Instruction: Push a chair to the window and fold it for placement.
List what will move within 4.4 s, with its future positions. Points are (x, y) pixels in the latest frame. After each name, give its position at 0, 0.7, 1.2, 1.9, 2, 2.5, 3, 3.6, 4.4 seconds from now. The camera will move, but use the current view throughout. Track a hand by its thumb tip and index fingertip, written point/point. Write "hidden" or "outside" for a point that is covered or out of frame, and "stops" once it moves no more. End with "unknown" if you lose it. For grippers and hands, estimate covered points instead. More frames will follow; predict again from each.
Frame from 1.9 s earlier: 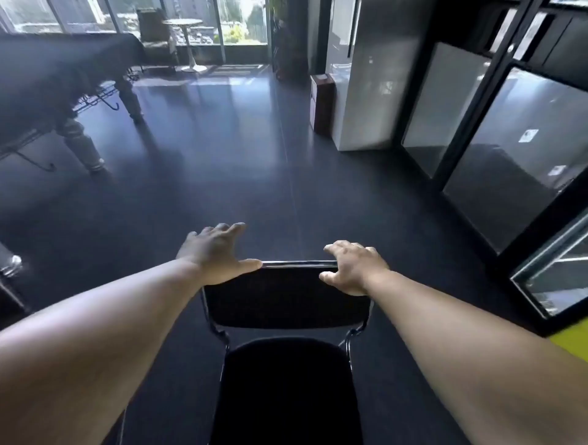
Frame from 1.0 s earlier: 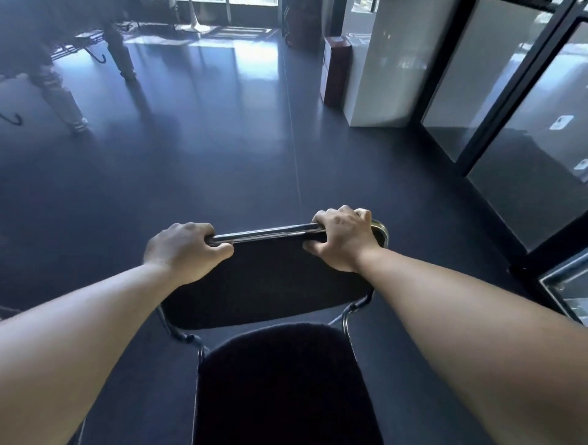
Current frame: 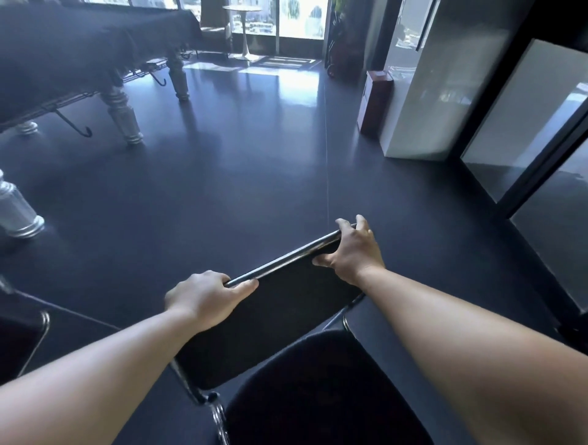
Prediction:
black chair with chrome frame: (294, 353) (323, 361) (432, 367) (501, 377) (492, 378) (481, 382) (472, 352) (434, 288) (362, 182)
left hand: (254, 278)/(225, 299) (293, 354)/(293, 333) (363, 343)/(365, 296) (415, 267)/(395, 235) (410, 271)/(395, 240) (423, 282)/(388, 262) (451, 304)/(396, 299) (402, 246)/(360, 246) (342, 151)/(318, 160)
right hand: (312, 259)/(338, 225) (316, 259)/(304, 235) (383, 271)/(366, 258) (441, 304)/(426, 293) (437, 322)/(420, 293) (450, 352)/(434, 326) (505, 317)/(518, 325) (451, 266)/(473, 273) (376, 165)/(395, 173)

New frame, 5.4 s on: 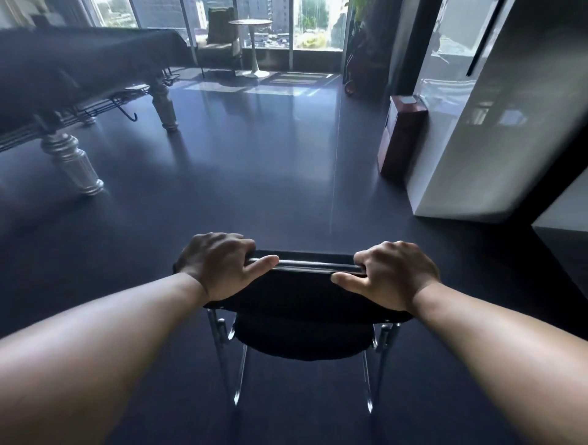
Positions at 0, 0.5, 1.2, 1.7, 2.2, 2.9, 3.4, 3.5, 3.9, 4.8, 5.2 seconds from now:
black chair with chrome frame: (303, 321) (297, 238) (275, 169) (277, 136) (291, 114) (288, 98) (275, 87) (274, 85) (279, 81) (290, 67) (278, 62)
left hand: (273, 258)/(243, 261) (274, 204)/(255, 198) (250, 148)/(244, 144) (261, 114)/(251, 117) (280, 95)/(270, 107) (273, 77)/(264, 89) (259, 72)/(252, 79) (260, 68)/(252, 77) (267, 63)/(259, 72) (282, 53)/(272, 61) (266, 49)/(259, 56)
right hand: (334, 277)/(373, 275) (318, 208)/(346, 209) (280, 147)/(302, 159) (286, 113)/(305, 123) (305, 100)/(318, 107) (293, 82)/(308, 89) (275, 73)/(288, 82) (275, 71)/(288, 80) (283, 65)/(296, 72) (296, 55)/(306, 60) (278, 51)/(287, 57)

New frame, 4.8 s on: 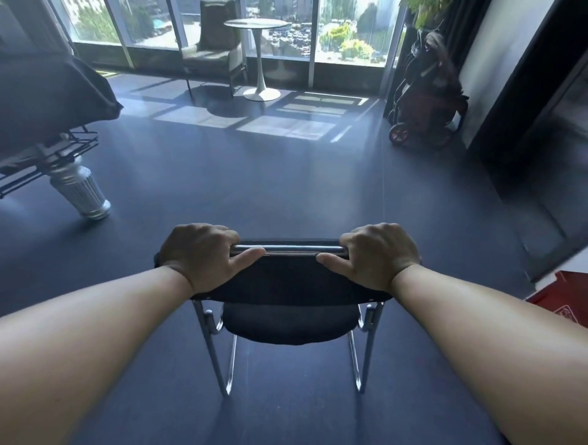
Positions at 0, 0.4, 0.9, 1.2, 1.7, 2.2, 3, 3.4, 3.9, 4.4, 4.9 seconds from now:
black chair with chrome frame: (291, 305) (255, 232) (246, 183) (264, 162) (290, 129) (288, 115) (264, 91) (274, 81) (291, 67) (290, 63) (279, 56)
left hand: (260, 249)/(225, 253) (217, 182)/(202, 185) unknown
right hand: (321, 258)/(359, 256) (256, 201)/(290, 213) (251, 158)/(280, 172) (271, 131)/(297, 143) (310, 108)/(326, 114) (304, 94)/(322, 99) (263, 72)/(279, 85) (278, 61)/(293, 71) (302, 54)/(315, 60) (297, 49)/(309, 57) (281, 41)/(291, 51)

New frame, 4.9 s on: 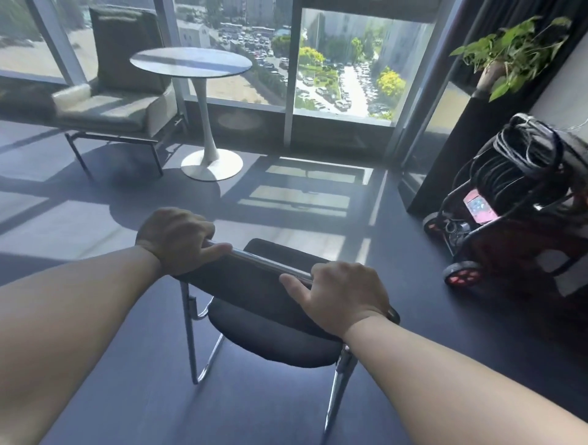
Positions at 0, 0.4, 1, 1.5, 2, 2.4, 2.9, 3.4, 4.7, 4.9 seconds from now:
black chair with chrome frame: (276, 321) (276, 253) (298, 175) (289, 142) (278, 117) (280, 103) (285, 89) (279, 77) (304, 76) (306, 72)
left hand: (229, 245)/(204, 239) (238, 190)/(217, 193) (275, 133)/(251, 147) (269, 111)/(250, 123) (259, 91)/(247, 101) (264, 80)/(251, 88) (272, 72)/(258, 81) (267, 65)/(255, 74) (312, 68)/(304, 88) (313, 64)/(308, 76)
right hand: (284, 278)/(324, 293) (283, 209)/(317, 227) (310, 145)/(333, 156) (297, 122)/(318, 134) (281, 97)/(299, 113) (284, 85)/(300, 97) (291, 77)/(306, 87) (285, 70)/(299, 80) (327, 66)/(332, 76) (327, 66)/(336, 75)

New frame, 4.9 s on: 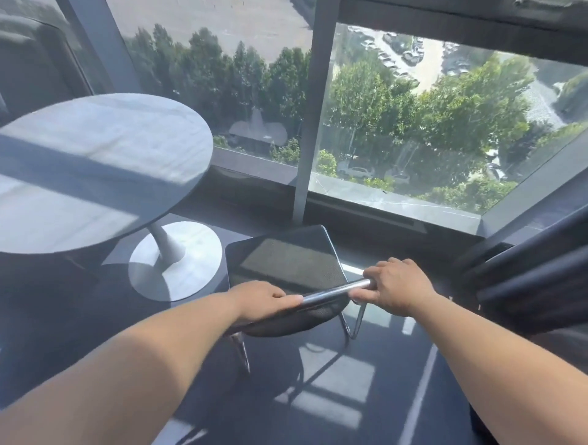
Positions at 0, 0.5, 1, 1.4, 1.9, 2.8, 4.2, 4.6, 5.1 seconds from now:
black chair with chrome frame: (288, 298) (291, 297) (305, 292) (317, 293) (301, 287) (278, 241) (277, 208) (276, 200) (268, 195)
left hand: (304, 297)/(288, 317) (308, 300)/(304, 309) (349, 281)/(343, 295) (338, 227)/(326, 213) (386, 231)/(385, 224) (309, 164)/(299, 163) (268, 140)/(257, 137) (279, 131)/(261, 135) (265, 125)/(259, 125)
right hand: (349, 292)/(375, 289) (343, 274)/(361, 261) (354, 236)/(355, 212) (359, 249)/(387, 231) (336, 285)/(356, 275) (331, 196)/(345, 209) (309, 160)/(317, 152) (310, 157)/(320, 151) (307, 153)/(317, 147)

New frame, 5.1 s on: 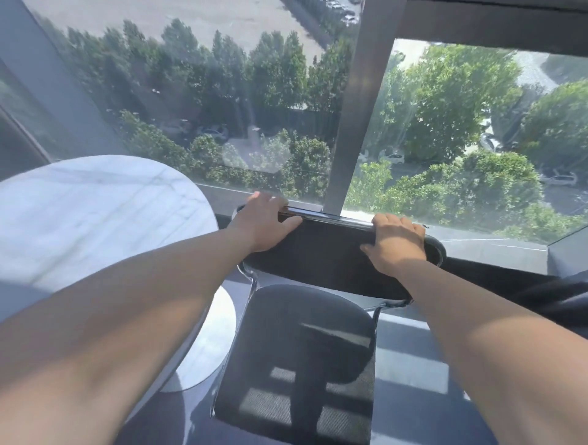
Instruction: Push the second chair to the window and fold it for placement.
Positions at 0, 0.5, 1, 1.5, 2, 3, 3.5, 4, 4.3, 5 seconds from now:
black chair with chrome frame: (311, 312) (317, 421) (317, 421) hidden hidden hidden hidden hidden hidden hidden
left hand: (299, 217)/(285, 206) (81, 374)/(59, 329) unknown
right hand: (360, 242)/(374, 230) (168, 355)/(165, 305) unknown

